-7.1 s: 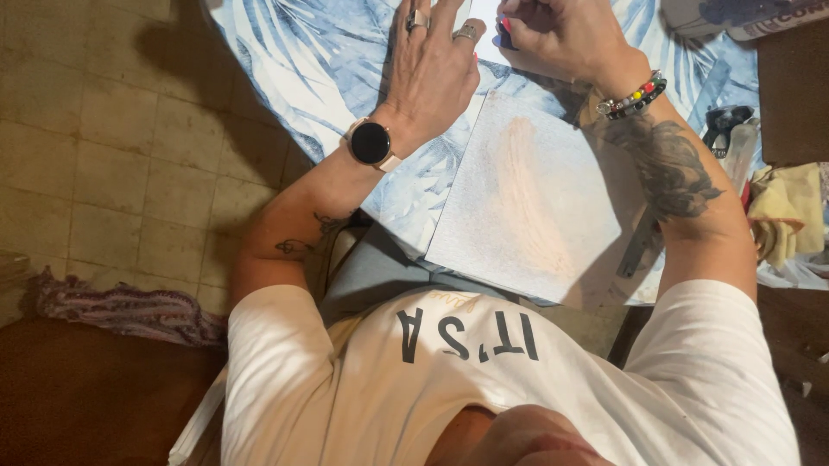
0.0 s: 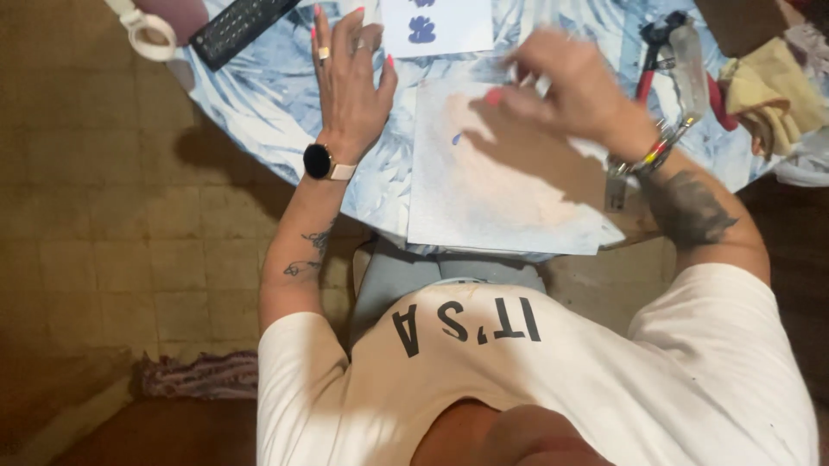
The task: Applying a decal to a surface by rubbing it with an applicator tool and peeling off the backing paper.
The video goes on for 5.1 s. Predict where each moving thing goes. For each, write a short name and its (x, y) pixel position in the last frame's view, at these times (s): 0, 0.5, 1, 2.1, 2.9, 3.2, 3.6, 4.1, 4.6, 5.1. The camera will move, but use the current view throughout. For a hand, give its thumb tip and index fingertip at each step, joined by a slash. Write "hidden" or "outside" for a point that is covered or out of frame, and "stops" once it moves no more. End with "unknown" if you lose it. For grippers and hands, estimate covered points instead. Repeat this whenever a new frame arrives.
left hand: (383, 58)/(382, 32) (377, 48)/(373, 32) (465, 55)/outside (383, 48)/(380, 39) (387, 51)/(386, 38) stops

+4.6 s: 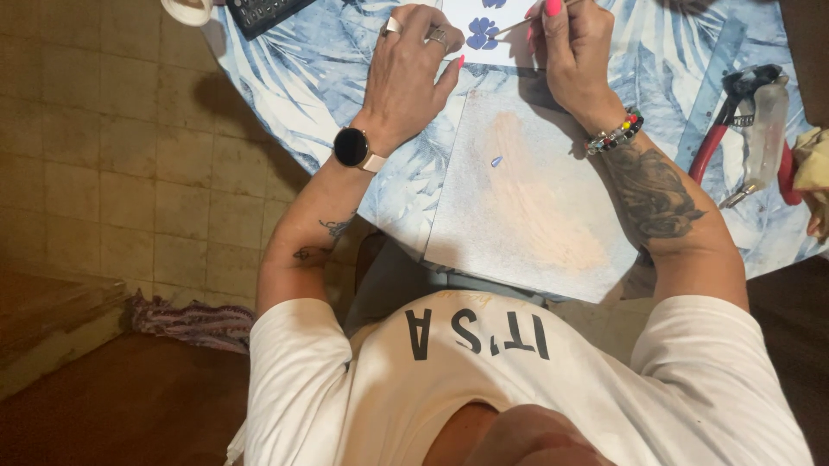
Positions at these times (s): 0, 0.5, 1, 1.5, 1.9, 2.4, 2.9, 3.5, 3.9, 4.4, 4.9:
thin wooden stick: (541, 16) (546, 17) (544, 18) (543, 18) (598, 1) (588, 4) (572, 8) (572, 7) (605, 4) (599, 4) (570, 6)
right hand: (558, 5)/(532, 21) (535, 12)/(520, 44) (532, 11)/(513, 33) (535, 11)/(515, 38) (530, 20)/(516, 51) (529, 18)/(514, 47) (547, 10)/(526, 32) (545, 8)/(525, 40) (531, 12)/(512, 36) (532, 11)/(520, 45) (547, 7)/(524, 29)

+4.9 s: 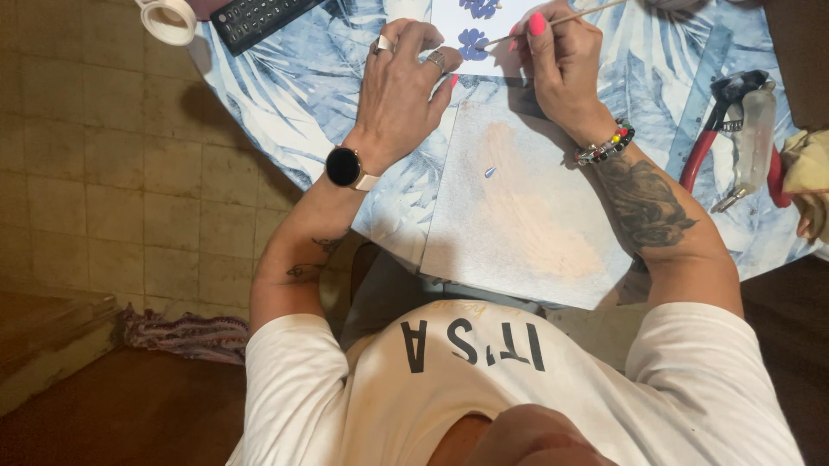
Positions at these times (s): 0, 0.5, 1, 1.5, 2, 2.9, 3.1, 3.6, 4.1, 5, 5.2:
thin wooden stick: (560, 21) (551, 24) (543, 25) (545, 24) (543, 26) (546, 31) (545, 31) stops
right hand: (536, 22)/(514, 43) (545, 19)/(524, 35) (554, 11)/(529, 33) (544, 19)/(523, 35) (552, 13)/(528, 33) (528, 28)/(513, 59) (525, 31)/(508, 60) (533, 29)/(522, 62) (539, 22)/(515, 41) stops

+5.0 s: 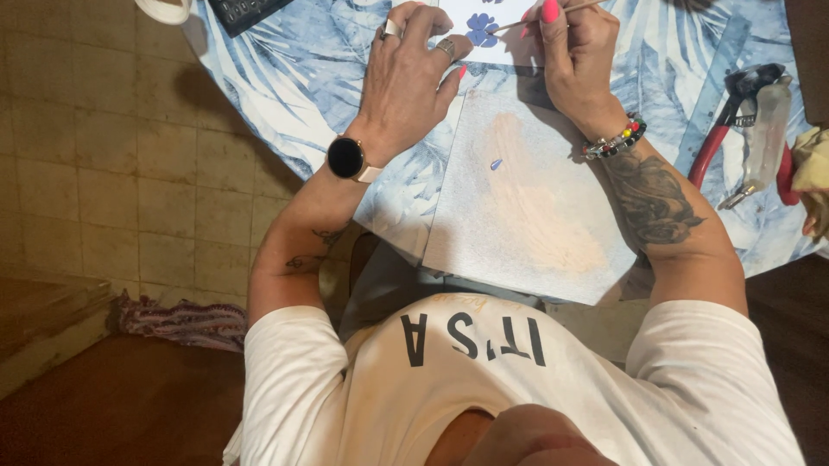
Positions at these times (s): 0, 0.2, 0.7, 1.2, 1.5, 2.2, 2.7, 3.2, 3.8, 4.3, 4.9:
thin wooden stick: (552, 14) (553, 14) (543, 21) (543, 22) (535, 19) (532, 18) (531, 20) (528, 18) (551, 11) (638, 29) (636, 29)
left hand: (457, 64)/(462, 46) (455, 67)/(463, 49) (456, 66)/(463, 49) (456, 65)/(463, 49) (457, 69)/(465, 47) (459, 67)/(462, 50) (458, 68)/(463, 48) (456, 69)/(461, 51) (460, 65)/(456, 27) (463, 68)/(456, 24) (462, 68)/(457, 20)
right hand: (551, 7)/(525, 24) (552, 10)/(527, 26) (567, 5)/(547, 31) (566, 6)/(544, 30) (568, 2)/(543, 29) (557, 5)/(535, 24) (567, 1)/(537, 26) outside/(539, 21) (551, 0)/(543, 48) (529, 14)/(507, 13) (526, 15)/(507, 16)

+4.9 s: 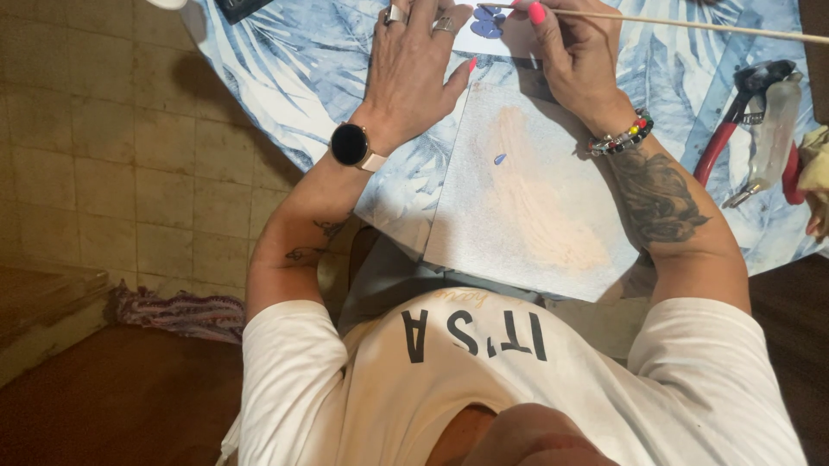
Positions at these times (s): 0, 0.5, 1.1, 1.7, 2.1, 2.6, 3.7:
thin wooden stick: (650, 21) (532, 2) (525, 4) (529, 4) (530, 13) (528, 12) (526, 21)
right hand: (537, 4)/(517, 5) outside/(552, 29) outside/(552, 31) outside/(554, 25) outside/(547, 23) outside/(552, 29) (569, 3)/(540, 22)

